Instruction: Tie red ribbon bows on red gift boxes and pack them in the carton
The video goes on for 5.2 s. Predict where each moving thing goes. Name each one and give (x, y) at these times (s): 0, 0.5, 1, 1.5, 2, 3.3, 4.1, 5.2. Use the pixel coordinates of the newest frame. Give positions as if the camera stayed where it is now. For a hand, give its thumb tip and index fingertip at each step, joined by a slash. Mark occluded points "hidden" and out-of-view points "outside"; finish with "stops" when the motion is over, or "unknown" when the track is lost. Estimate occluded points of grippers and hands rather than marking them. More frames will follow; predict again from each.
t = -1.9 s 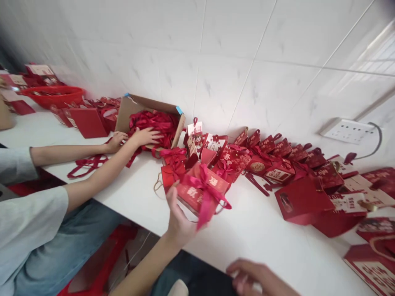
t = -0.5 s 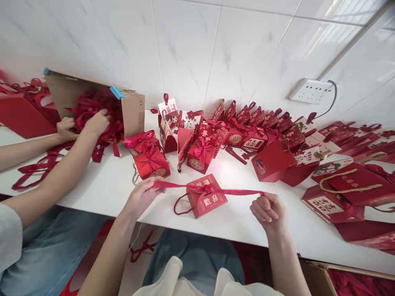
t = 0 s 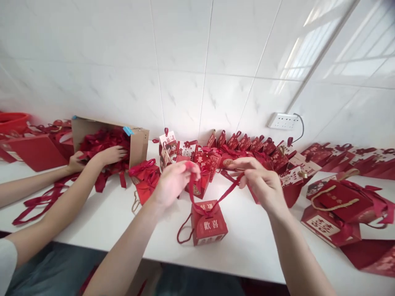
red gift box with cord handle: (208, 222) (208, 222) (206, 224) (209, 238) (210, 240) (210, 239) (212, 240) (205, 236)
red satin ribbon: (207, 211) (204, 209) (207, 216) (208, 225) (209, 235) (208, 229) (211, 230) (205, 224)
left hand: (186, 166)/(190, 175) (176, 155)/(180, 175) (198, 205)/(206, 210) (201, 222)/(207, 227) (206, 227)/(207, 231) (201, 227)/(203, 228) (206, 230)/(207, 227) (199, 210)/(199, 209)
right hand: (246, 170)/(240, 188) (246, 179)/(246, 200) (214, 215)/(213, 217) (216, 228)/(215, 233) (217, 231)/(215, 236) (213, 233)/(214, 236) (217, 231)/(217, 235) (211, 227)/(211, 231)

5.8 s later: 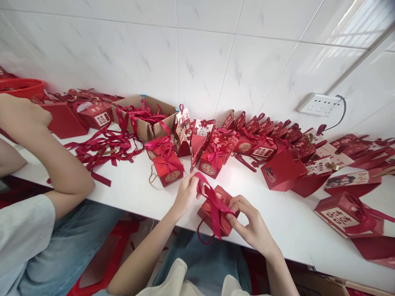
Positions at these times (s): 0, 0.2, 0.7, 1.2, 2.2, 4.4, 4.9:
red gift box with cord handle: (218, 211) (217, 211) (218, 211) (218, 211) (222, 209) (215, 215) (201, 212)
red satin ribbon: (215, 204) (217, 203) (216, 200) (218, 204) (230, 206) (212, 201) (192, 197)
left hand: (200, 176)/(202, 186) (187, 168)/(191, 175) (166, 163)/(171, 166) (166, 162)/(170, 168) (189, 168)/(192, 169) (187, 165)/(184, 174) (173, 166)/(168, 178)
right hand: (230, 212)/(234, 219) (236, 214)/(242, 221) (255, 204)/(253, 217) (264, 230)/(266, 223) (347, 233)/(333, 236) unknown

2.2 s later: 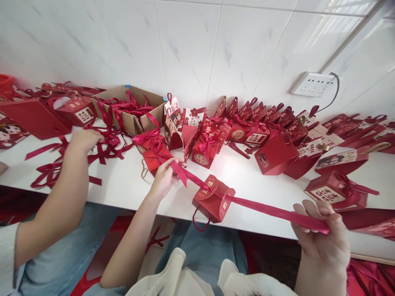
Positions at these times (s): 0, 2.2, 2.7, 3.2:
red gift box with cord handle: (214, 199) (206, 206) (190, 205) (204, 207)
red satin ribbon: (221, 195) (203, 192) (180, 190) (212, 198)
left hand: (179, 160)/(182, 162) (175, 158)/(173, 168) (157, 161)/(155, 173) (170, 160)/(170, 155)

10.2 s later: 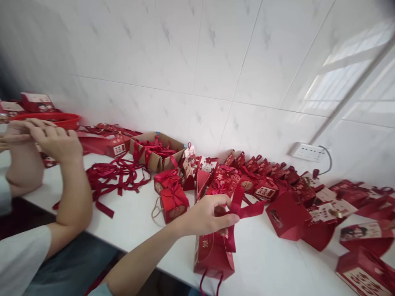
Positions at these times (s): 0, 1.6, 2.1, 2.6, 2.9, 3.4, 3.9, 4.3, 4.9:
red satin ribbon: (235, 212) (235, 214) (238, 210) (239, 201) (232, 196) (232, 199) (231, 206) (230, 206) (221, 219)
left hand: (241, 218)/(230, 219) (242, 218)/(231, 221) (245, 219)/(234, 219) (246, 207)/(241, 209) (240, 200)/(238, 198) (234, 191)/(233, 193) (237, 205)/(232, 207) (235, 209)/(233, 211) (194, 203)/(189, 205)

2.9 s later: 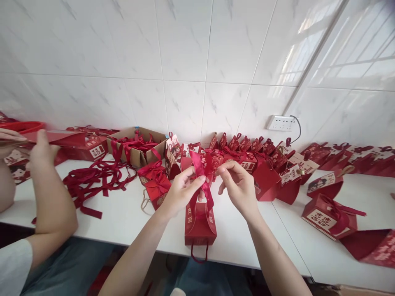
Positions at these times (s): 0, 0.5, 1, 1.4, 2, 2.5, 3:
red satin ribbon: (202, 175) (202, 177) (204, 184) (203, 184) (199, 197) (201, 213) (202, 216)
left hand: (208, 177)/(210, 176) (204, 170)/(205, 172) (208, 182)/(205, 185) (206, 186)/(206, 188) (172, 189)/(169, 191) (160, 205)/(157, 207) (158, 215)/(155, 218)
right hand: (217, 168)/(216, 172) (213, 183)/(214, 182) (201, 194)/(201, 185) (211, 191)/(204, 180) (235, 190)/(248, 180) (254, 208)/(267, 200) (254, 214)/(269, 208)

